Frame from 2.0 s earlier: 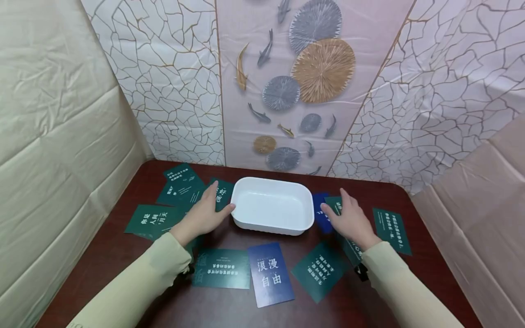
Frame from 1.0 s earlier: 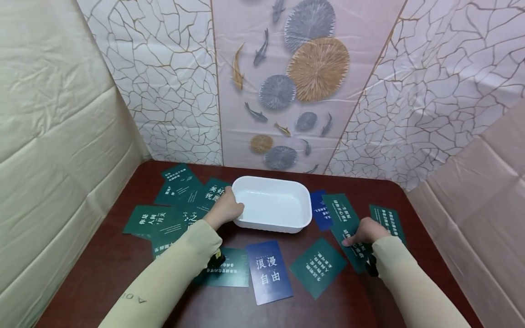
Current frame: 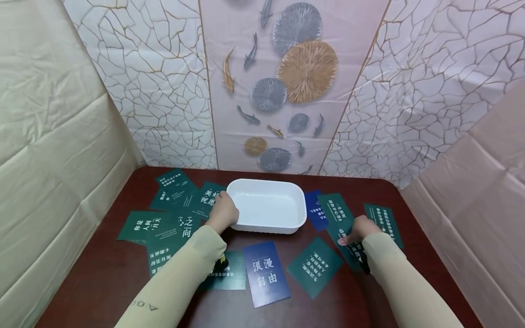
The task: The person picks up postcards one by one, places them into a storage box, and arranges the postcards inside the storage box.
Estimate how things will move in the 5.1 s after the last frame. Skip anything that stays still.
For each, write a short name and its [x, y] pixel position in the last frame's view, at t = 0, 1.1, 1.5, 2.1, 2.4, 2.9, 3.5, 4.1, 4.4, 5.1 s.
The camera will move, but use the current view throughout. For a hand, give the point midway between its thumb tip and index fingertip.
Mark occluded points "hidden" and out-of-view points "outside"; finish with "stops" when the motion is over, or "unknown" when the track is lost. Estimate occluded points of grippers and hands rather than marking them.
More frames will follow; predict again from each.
green postcard with white text: [353, 247] [351, 244] [349, 239] [347, 217] [321, 183] [290, 179] [275, 201] [275, 200] [272, 205] [271, 211]
right hand: [351, 236] [355, 230] [355, 227] [354, 200] [335, 173] [303, 170] [278, 188] [280, 190] [277, 193] [275, 204]

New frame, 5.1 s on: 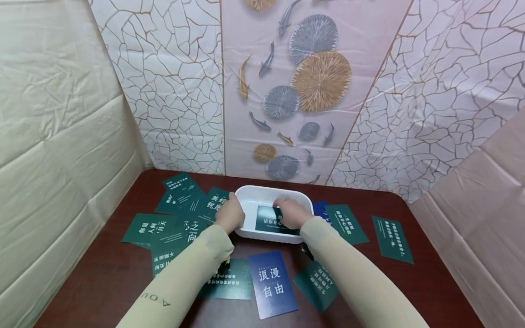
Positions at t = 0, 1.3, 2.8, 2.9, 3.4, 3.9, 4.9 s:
right hand: [282, 212] [282, 216] [351, 217] [352, 220] [352, 223] stops

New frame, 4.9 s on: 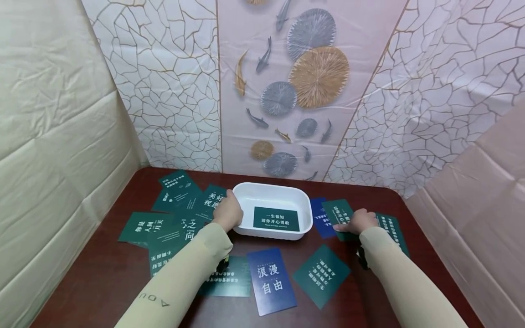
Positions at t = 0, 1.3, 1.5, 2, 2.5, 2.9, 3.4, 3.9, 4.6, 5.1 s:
green postcard with white text: [342, 220] [343, 199] [334, 191] [301, 183] [280, 192] [274, 201] [275, 209] [275, 212] [274, 218] [274, 219]
right hand: [351, 220] [357, 193] [348, 186] [317, 179] [294, 187] [289, 195] [286, 200] [284, 201] [283, 210] [283, 211]

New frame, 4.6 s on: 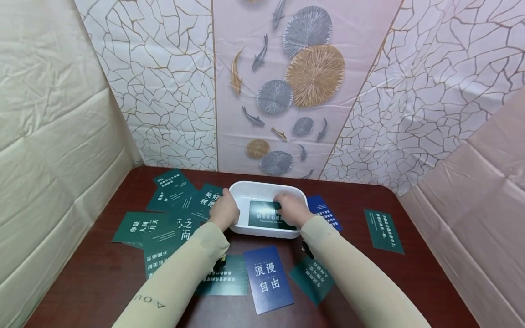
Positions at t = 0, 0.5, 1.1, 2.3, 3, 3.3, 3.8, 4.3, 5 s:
green postcard with long text lines: [384, 231] [384, 231] [384, 231] [384, 231] [384, 231] [384, 231] [373, 222] [384, 226] [388, 226]
right hand: [280, 206] [280, 207] [281, 210] [299, 190] [369, 212] [385, 222] [390, 226] stops

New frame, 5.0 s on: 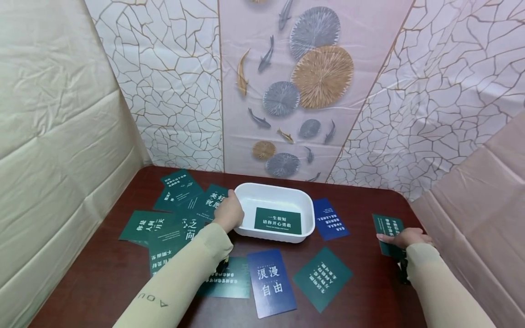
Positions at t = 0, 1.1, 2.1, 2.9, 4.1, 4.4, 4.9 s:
green postcard with long text lines: [390, 236] hidden [355, 200] [321, 197] [290, 198] [291, 201] [286, 203]

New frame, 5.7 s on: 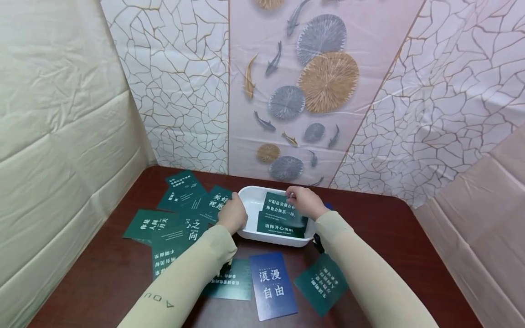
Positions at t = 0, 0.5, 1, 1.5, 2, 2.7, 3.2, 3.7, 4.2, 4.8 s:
green postcard with long text lines: [285, 210] [282, 216] [280, 222] stops
right hand: [291, 199] [286, 208] [283, 213] [283, 214] [283, 217] [282, 218] [299, 196] [336, 201] [338, 218] [337, 219]

